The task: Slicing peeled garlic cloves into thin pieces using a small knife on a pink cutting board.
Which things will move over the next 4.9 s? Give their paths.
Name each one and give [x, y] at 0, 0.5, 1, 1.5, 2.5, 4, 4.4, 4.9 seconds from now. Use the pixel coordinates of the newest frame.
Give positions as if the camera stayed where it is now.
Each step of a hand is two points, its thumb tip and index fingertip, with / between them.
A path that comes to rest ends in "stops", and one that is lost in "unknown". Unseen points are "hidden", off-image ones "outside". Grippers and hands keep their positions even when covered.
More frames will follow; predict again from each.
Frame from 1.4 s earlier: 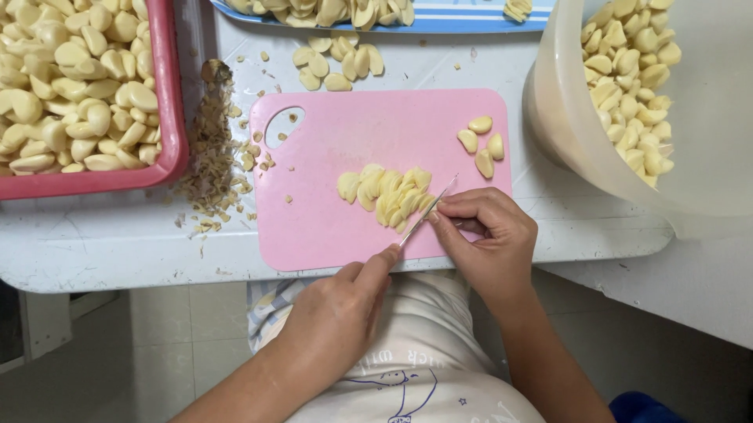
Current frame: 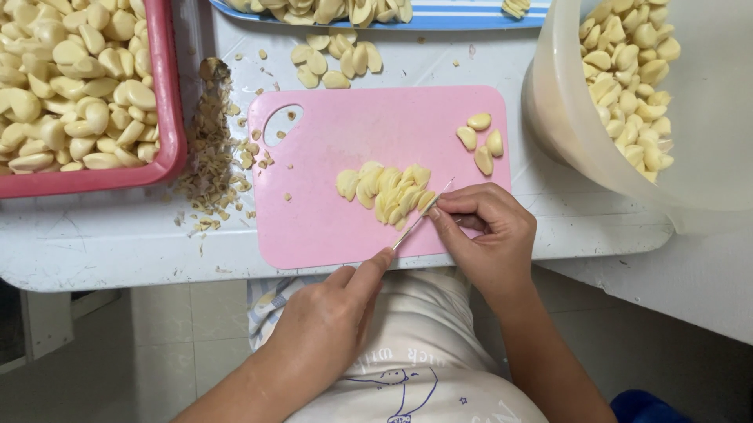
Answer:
left hand: [366, 297]/[388, 252] [369, 286]/[393, 241] [372, 288]/[392, 247] [374, 294]/[388, 255] [377, 285]/[392, 247] [376, 278]/[386, 246] [376, 292]/[392, 250] [369, 299]/[383, 258]

